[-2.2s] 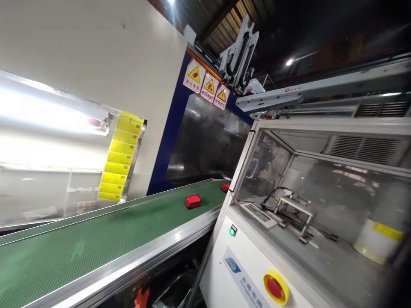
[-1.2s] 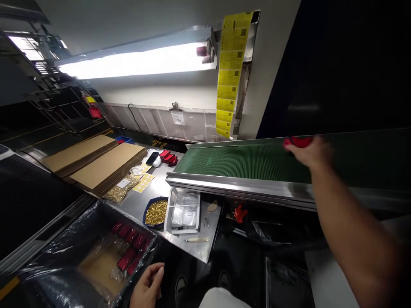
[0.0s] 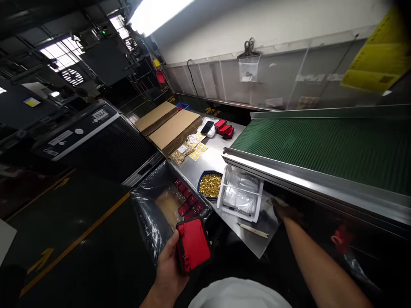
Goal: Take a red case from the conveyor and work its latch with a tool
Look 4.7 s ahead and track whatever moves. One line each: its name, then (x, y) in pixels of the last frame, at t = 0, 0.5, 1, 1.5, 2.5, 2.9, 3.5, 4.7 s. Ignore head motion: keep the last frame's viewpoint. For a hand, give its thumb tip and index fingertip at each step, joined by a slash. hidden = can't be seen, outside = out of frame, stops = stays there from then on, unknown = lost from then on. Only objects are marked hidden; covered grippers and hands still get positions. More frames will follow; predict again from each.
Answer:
red and black plastic case: (193, 244) (187, 250) (181, 253) (184, 263) (190, 252) (193, 249) (192, 259) (186, 269)
beige wedge-shaped tool: (280, 210) (280, 221) (183, 283) (195, 258) (226, 245) (283, 221) (271, 208) (266, 207)
left hand: (181, 229)/(196, 226) (173, 229)/(190, 218) (171, 231)/(192, 226) (177, 230)/(195, 228) (181, 224)/(201, 226) (183, 225)/(199, 231) (176, 235)/(195, 227) (197, 307)/(195, 245)

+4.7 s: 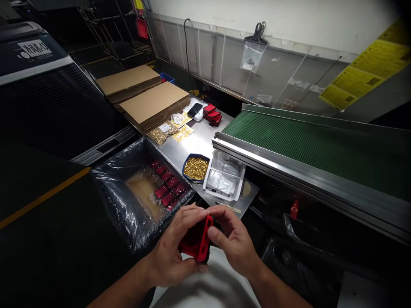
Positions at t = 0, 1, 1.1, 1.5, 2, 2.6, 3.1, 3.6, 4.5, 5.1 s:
red and black plastic case: (198, 239) (181, 226) (182, 226) (182, 221) (178, 226) (180, 226) (175, 219) (198, 224) (187, 234) (182, 233)
small metal clippers: hidden hidden (246, 199) (236, 203) (215, 217) (211, 214) (227, 209) (219, 192) (273, 165) (206, 192)
left hand: (209, 269)/(206, 216) (186, 233)/(167, 205) (186, 235)/(167, 206) (190, 239)/(164, 206) (191, 241)/(158, 217) (192, 241)/(159, 221) (187, 234)/(154, 208) (194, 265)/(176, 209) (159, 204)/(193, 205) (161, 203)/(188, 202)
right hand: (212, 232)/(209, 216) (240, 197)/(243, 199) (245, 199)/(247, 202) (245, 204)/(242, 199) (214, 224)/(218, 210) (210, 222)/(213, 211) (225, 213)/(230, 203) (228, 194)/(224, 188) (264, 165)/(268, 161) (210, 196)/(211, 188)

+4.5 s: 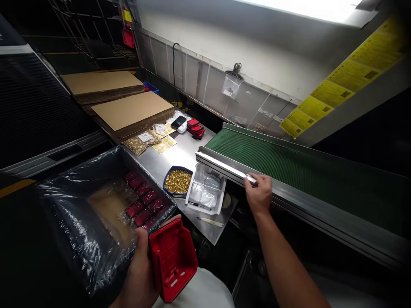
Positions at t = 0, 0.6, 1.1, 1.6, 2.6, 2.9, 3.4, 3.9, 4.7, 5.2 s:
red and black plastic case: (173, 258) (168, 258) (167, 266) (172, 271) (178, 278) (178, 278) (178, 285) (175, 271) (192, 269) (190, 269)
small metal clippers: (251, 180) (194, 209) (165, 245) (173, 249) (173, 246) (181, 239) (175, 248) (193, 279) (207, 226) (207, 225)
left hand: (143, 226)/(179, 224) (144, 226)/(175, 220) (148, 230)/(176, 224) (157, 231)/(184, 224) (162, 230)/(194, 232) (163, 228)/(195, 237) (165, 231)/(196, 244) (161, 230)/(189, 239) (187, 271)/(190, 248) (203, 283)/(194, 246)
right hand: (244, 180)/(246, 176) (199, 214)/(199, 204) (166, 249)/(162, 254) (174, 254)/(171, 260) (182, 252)/(173, 243) (188, 246)/(181, 236) (184, 251)/(175, 243) (197, 294)/(190, 273) (213, 215)/(203, 230) unknown

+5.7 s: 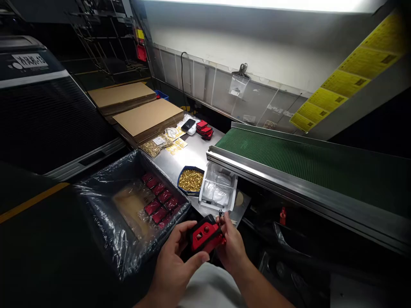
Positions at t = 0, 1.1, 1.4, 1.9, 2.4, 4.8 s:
red and black plastic case: (205, 237) (213, 246) (213, 251) (212, 258) (210, 255) (155, 282)
small metal clippers: (222, 216) (234, 216) (232, 216) (242, 211) hidden hidden
left hand: (206, 251)/(193, 226) (213, 264)/(199, 263) (196, 225)/(199, 230) (221, 275)/(218, 224) (212, 286)/(219, 228) (146, 255)/(159, 245)
right hand: (228, 210)/(219, 218) (241, 210)/(225, 221) (239, 215)/(225, 226) (247, 211)/(232, 216) unknown

